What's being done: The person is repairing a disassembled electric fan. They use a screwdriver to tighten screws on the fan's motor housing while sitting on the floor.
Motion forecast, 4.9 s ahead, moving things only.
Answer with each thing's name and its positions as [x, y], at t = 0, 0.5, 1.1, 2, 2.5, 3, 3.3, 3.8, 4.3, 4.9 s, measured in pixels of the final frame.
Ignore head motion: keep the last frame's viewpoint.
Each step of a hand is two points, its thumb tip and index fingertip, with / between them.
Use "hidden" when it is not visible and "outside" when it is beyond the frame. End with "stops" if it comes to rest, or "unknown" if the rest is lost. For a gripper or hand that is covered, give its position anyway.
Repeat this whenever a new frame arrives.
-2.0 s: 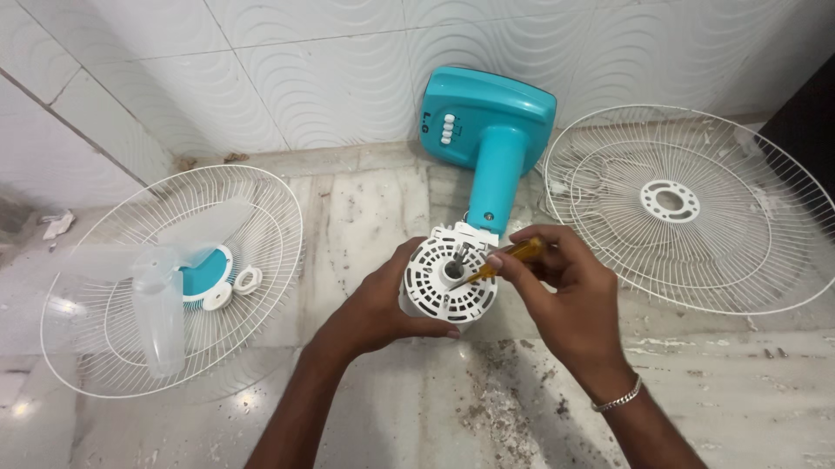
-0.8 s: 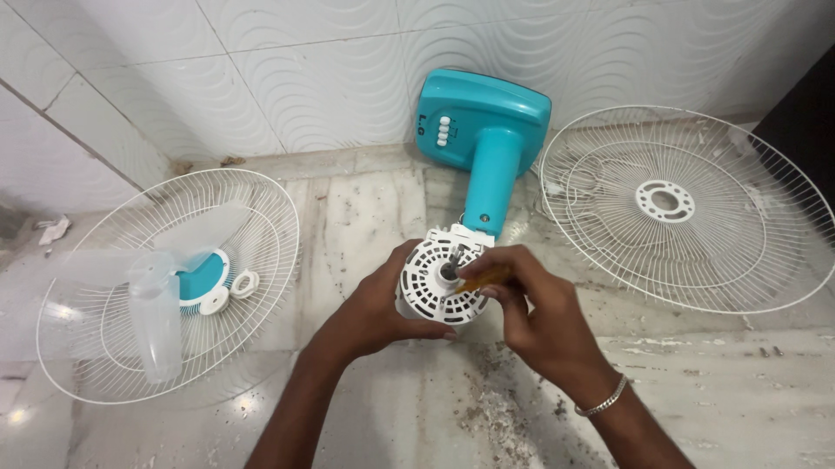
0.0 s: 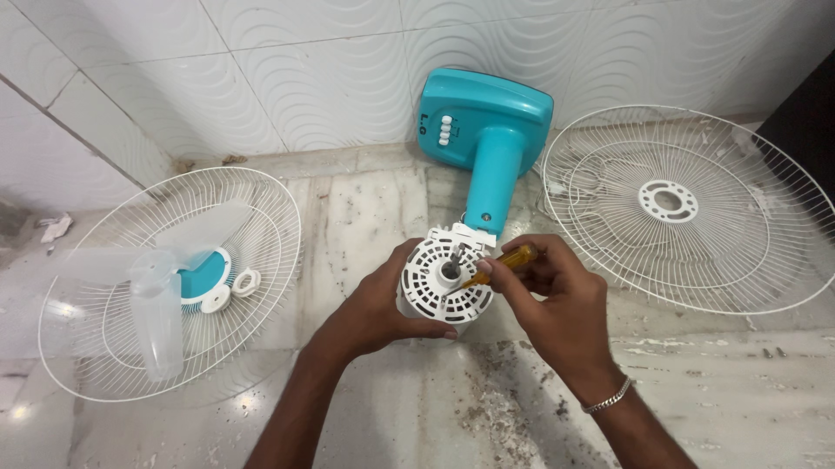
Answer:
yellow-handled screwdriver: [496, 268] [488, 270] [519, 257] [495, 271] [478, 283] [506, 266] [500, 267] [494, 269] [484, 278] [503, 264]
right hand: [491, 269]/[504, 251] [483, 279]/[490, 256] [527, 257]/[528, 239] [496, 272]/[497, 255] [495, 286]/[483, 273] [508, 268]/[510, 248] [499, 267]/[504, 249] [486, 275]/[497, 259] [487, 283]/[483, 266] [517, 266]/[509, 245]

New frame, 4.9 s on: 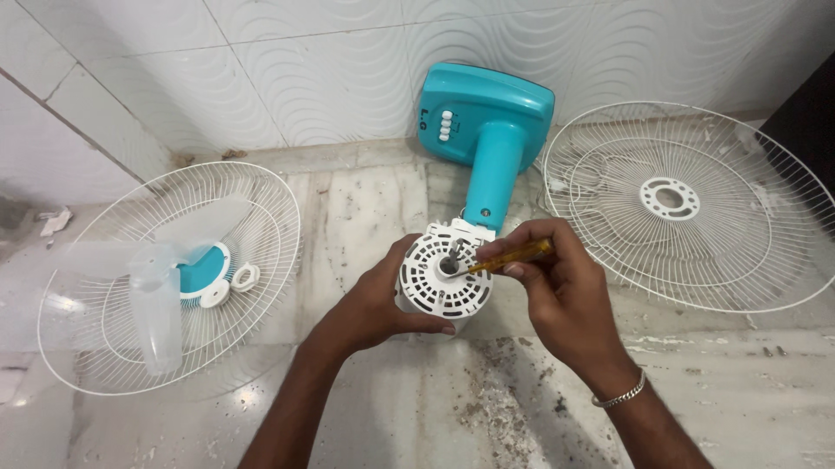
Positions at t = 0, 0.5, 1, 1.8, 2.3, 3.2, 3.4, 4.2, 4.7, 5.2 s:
yellow-handled screwdriver: [504, 259] [493, 266] [489, 267] [497, 263] [497, 262] [492, 263] [488, 264] [516, 247] [494, 264] [494, 264]
right hand: [517, 262]/[509, 241] [499, 269]/[499, 243] [502, 267]/[496, 246] [511, 261]/[505, 238] [509, 263]/[501, 238] [474, 275]/[490, 219] [477, 274]/[501, 234] [528, 248]/[527, 225] [513, 261]/[503, 240] [511, 264]/[499, 244]

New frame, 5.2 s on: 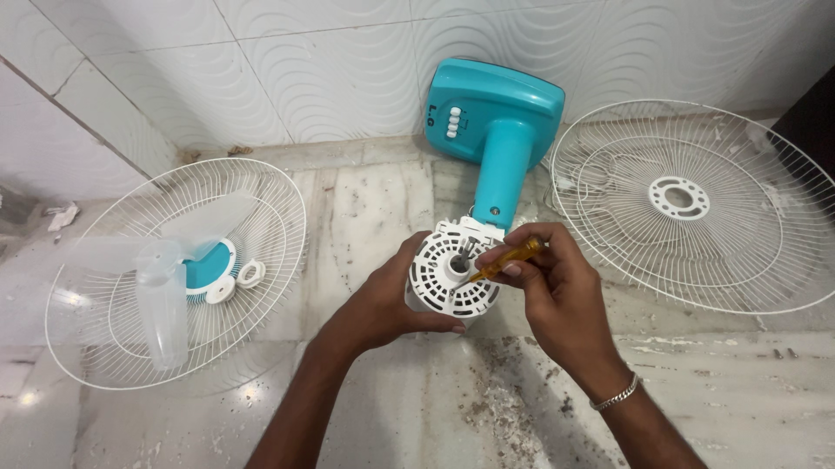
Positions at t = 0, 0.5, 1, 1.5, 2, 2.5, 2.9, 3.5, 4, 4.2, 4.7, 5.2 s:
right hand: [519, 262]/[507, 242] [507, 261]/[504, 239] [489, 268]/[502, 240] [496, 270]/[492, 243] [515, 257]/[527, 232] [503, 262]/[525, 237] [504, 263]/[517, 234] [504, 272]/[496, 257] [518, 258]/[520, 235] [511, 264]/[509, 245] [509, 271]/[497, 253] [522, 261]/[525, 236]

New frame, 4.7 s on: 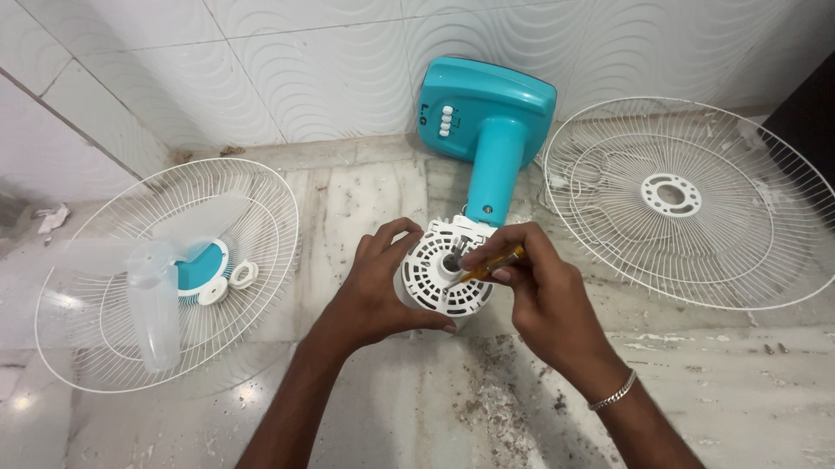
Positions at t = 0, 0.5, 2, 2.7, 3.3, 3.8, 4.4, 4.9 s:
yellow-handled screwdriver: [488, 266] [508, 254] [499, 257] [491, 264] [486, 264] [496, 258] stops
right hand: [501, 267]/[489, 249] [515, 257]/[517, 232] [509, 254]/[515, 228] [492, 260]/[496, 226] [494, 267]/[486, 246] [502, 259]/[511, 237] [494, 261]/[501, 240] [502, 267]/[492, 252]

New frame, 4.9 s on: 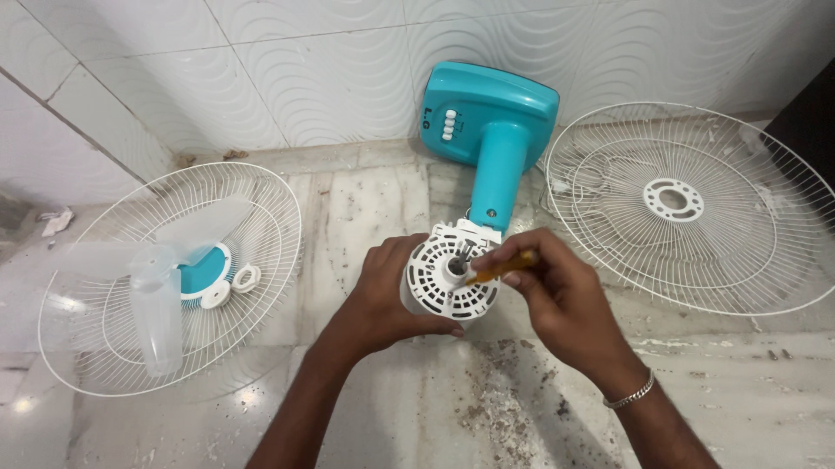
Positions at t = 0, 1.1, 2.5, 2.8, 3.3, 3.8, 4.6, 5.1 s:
yellow-handled screwdriver: [498, 270] [502, 264] [502, 263] [498, 264] [521, 249] [565, 260] [559, 308] [550, 297]
right hand: [507, 274]/[497, 258] [505, 257]/[522, 253] [503, 259]/[511, 246] [504, 269]/[501, 251] [525, 253]/[531, 233] [549, 248]/[574, 239] [556, 319]/[573, 310] [517, 262]/[533, 261]

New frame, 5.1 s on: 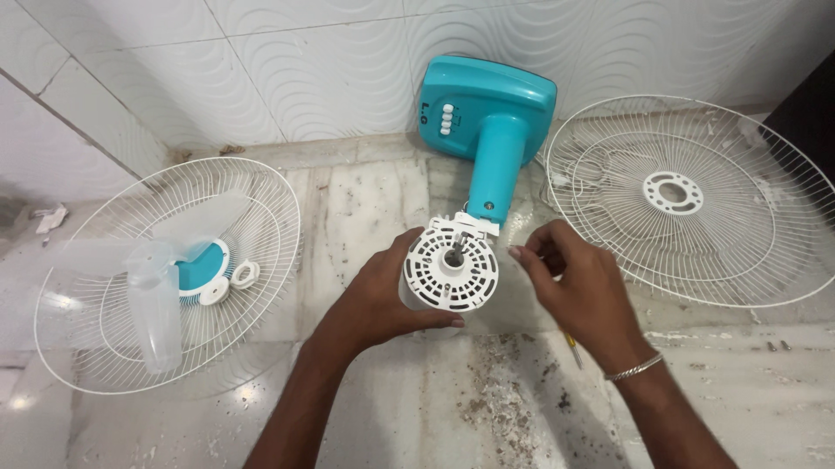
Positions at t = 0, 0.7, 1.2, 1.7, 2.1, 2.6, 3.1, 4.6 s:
right hand: [513, 255]/[530, 254] [463, 293]/[457, 282] [464, 304]/[462, 289] [465, 312]/[461, 292] [465, 313]/[463, 290] [475, 314]/[463, 288] [464, 308]/[463, 288] [468, 312]/[464, 289]

